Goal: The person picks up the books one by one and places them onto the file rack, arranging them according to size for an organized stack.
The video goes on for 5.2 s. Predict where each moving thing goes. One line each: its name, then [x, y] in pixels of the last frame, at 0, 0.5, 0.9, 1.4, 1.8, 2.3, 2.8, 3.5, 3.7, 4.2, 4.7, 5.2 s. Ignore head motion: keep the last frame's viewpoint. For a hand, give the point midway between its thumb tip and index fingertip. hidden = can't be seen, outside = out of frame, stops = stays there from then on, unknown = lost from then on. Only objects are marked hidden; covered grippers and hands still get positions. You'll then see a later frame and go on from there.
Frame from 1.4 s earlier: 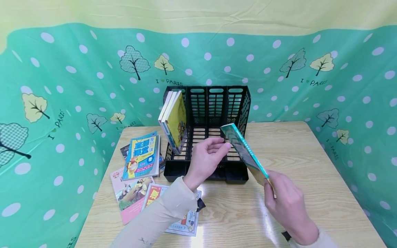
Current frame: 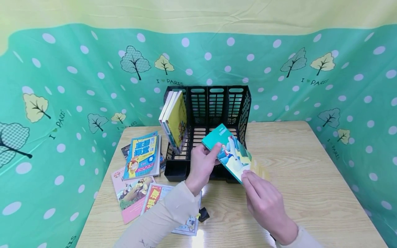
teal and yellow illustrated book: [233, 155] [230, 153] [226, 151] [217, 148] [206, 150] [187, 147] [178, 146] [165, 139] [162, 137] [160, 134] [161, 132] [164, 127]
left hand: [219, 142] [212, 144] [207, 142] [196, 137] [185, 135] [165, 134] [155, 134] [143, 132] [141, 130] [136, 132] [140, 131] [149, 121]
right hand: [243, 181] [235, 181] [231, 182] [230, 181] [239, 170] [246, 162] [250, 157] [251, 154] [250, 154] [247, 155] stops

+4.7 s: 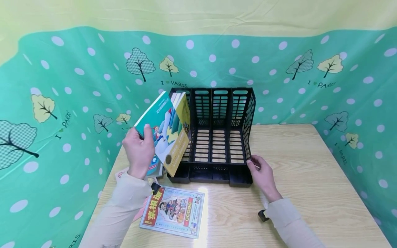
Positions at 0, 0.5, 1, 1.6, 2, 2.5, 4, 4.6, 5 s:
teal and yellow illustrated book: [164, 134] [167, 128] [171, 124] [176, 118] [181, 115] [183, 116] [184, 115] [183, 117] [183, 120]
left hand: [144, 132] [152, 122] [158, 121] [166, 116] [173, 115] [177, 118] [180, 119] [181, 125] [178, 135]

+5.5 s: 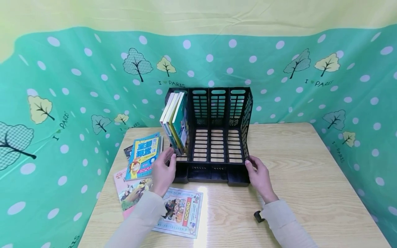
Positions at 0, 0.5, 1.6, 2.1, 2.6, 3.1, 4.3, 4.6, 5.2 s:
pale blue book with red title banner: [172, 211] [172, 211] [172, 211] [172, 210] [172, 210] [172, 211] [177, 215] [181, 216] [191, 220]
left hand: [170, 151] [163, 167] [149, 193] [150, 193] [151, 195] [150, 194] [156, 198] [163, 195] [174, 199]

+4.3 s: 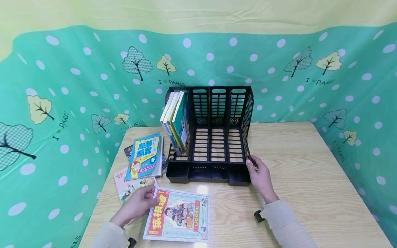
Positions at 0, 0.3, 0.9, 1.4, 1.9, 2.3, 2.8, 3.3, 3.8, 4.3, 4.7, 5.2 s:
pale blue book with red title banner: [177, 215] [182, 217] [192, 220] [204, 222] [210, 212] [215, 202] [211, 193] [211, 189] [210, 186] [212, 188] stops
left hand: [157, 198] [163, 195] [175, 199] [186, 205] [195, 199] [197, 190] [193, 182] [192, 178] [191, 174] [193, 176] stops

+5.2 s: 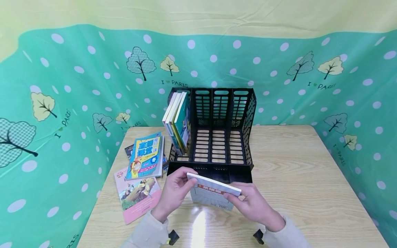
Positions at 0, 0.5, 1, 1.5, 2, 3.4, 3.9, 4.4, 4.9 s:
pale blue book with red title banner: [213, 192] [216, 189] [224, 178] [231, 165] [236, 149] [214, 125] [208, 120] [203, 119] [201, 118]
left hand: [194, 178] [183, 177] [168, 175] [157, 173] [152, 168] [159, 152] stops
right hand: [221, 194] [224, 191] [233, 181] [241, 170] [247, 155] [218, 125] [210, 120] [204, 116] [199, 114]

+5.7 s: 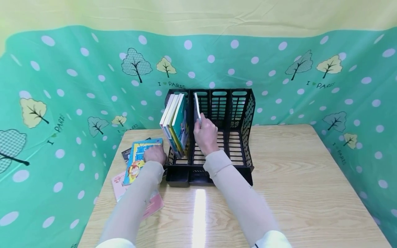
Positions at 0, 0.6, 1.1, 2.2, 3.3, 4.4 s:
bright blue cartoon book: [141, 160] [141, 159] [141, 159] [141, 160] [135, 164] [123, 171]
left hand: [158, 156] [157, 155] [157, 155] [157, 154] [148, 163] [124, 168]
right hand: [197, 116] [198, 119] [200, 119] [191, 125] [196, 140] [201, 151]

